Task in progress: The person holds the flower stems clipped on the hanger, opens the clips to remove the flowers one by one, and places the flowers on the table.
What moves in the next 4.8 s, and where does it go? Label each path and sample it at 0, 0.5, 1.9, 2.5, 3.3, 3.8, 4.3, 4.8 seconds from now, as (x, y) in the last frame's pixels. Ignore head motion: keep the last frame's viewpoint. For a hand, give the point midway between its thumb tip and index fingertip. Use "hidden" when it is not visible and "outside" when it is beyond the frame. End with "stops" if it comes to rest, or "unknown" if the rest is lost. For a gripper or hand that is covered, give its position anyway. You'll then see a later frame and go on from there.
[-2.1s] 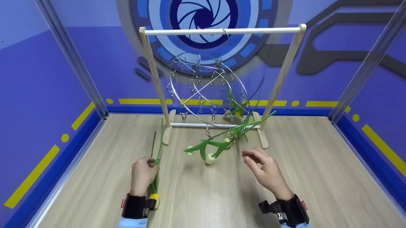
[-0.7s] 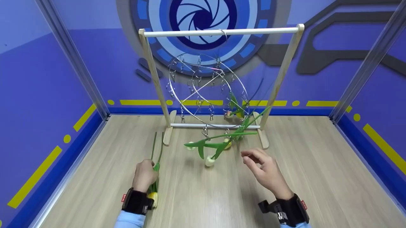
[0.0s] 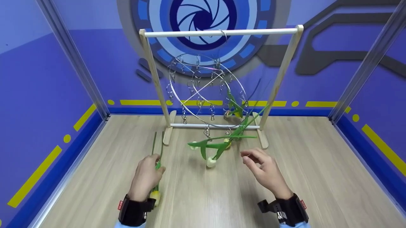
left hand: (166, 164) (188, 156) (213, 148) (216, 152) (213, 150) (211, 149) (212, 150) (213, 152)
right hand: (244, 158) (244, 157) (227, 140) (222, 140) (223, 139) (221, 138) (216, 135) (210, 132)

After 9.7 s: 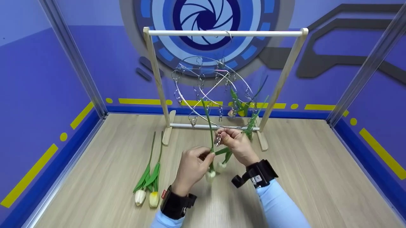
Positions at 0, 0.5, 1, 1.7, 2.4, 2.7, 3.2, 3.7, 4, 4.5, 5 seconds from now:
white artificial tulip: (212, 144) (210, 144) (208, 144) (197, 145) (186, 147) (180, 147) (178, 149) (178, 154) (179, 158) (179, 162) (178, 165)
left hand: (217, 156) (215, 156) (212, 155) (200, 157) (190, 157) (185, 156) (182, 157) (181, 160) (181, 162) (180, 166) (177, 169)
right hand: (220, 136) (222, 136) (227, 132) (234, 134) (245, 143) (251, 146) (257, 151) (252, 154) (251, 155) (250, 156) (242, 160)

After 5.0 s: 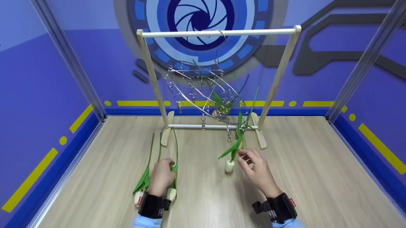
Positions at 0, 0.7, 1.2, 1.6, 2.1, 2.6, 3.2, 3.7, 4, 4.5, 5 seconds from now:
white artificial tulip: (240, 139) (240, 139) (240, 139) (240, 139) (240, 139) (240, 139) (240, 139) (242, 141) (240, 142) (231, 142) (220, 144)
left hand: (176, 169) (175, 172) (174, 172) (175, 169) (186, 165) (205, 161) (216, 159) (217, 157) (219, 157) (218, 153) (217, 152)
right hand: (240, 159) (232, 163) (232, 164) (232, 164) (240, 155) (249, 144) (249, 139) (249, 140) (247, 141) (241, 143) (230, 150)

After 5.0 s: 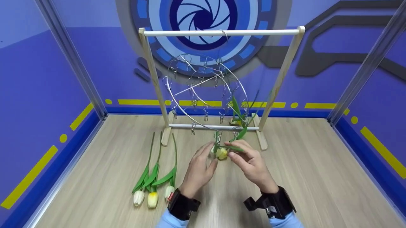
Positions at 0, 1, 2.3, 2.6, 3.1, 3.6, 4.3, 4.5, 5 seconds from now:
white artificial tulip: (222, 147) (217, 147) (213, 149) stops
right hand: (230, 151) (226, 152) (220, 139) (222, 138) (215, 140) (213, 140) (216, 140) stops

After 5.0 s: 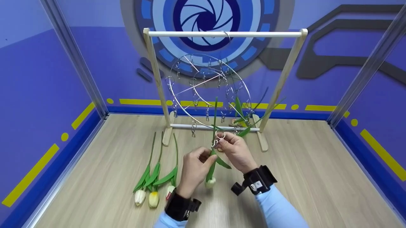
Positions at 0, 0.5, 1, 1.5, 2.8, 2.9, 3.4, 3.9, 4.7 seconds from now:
white artificial tulip: (213, 150) (214, 151) (214, 151) (214, 151) (214, 151) (213, 151) (213, 151) (211, 152) (198, 149)
left hand: (218, 158) (219, 159) (219, 159) (219, 160) (217, 160) (217, 160) (216, 160) (215, 159) (204, 155)
right hand: (220, 141) (220, 142) (220, 141) (221, 141) (223, 140) (223, 140) (223, 141) (225, 137) (228, 142)

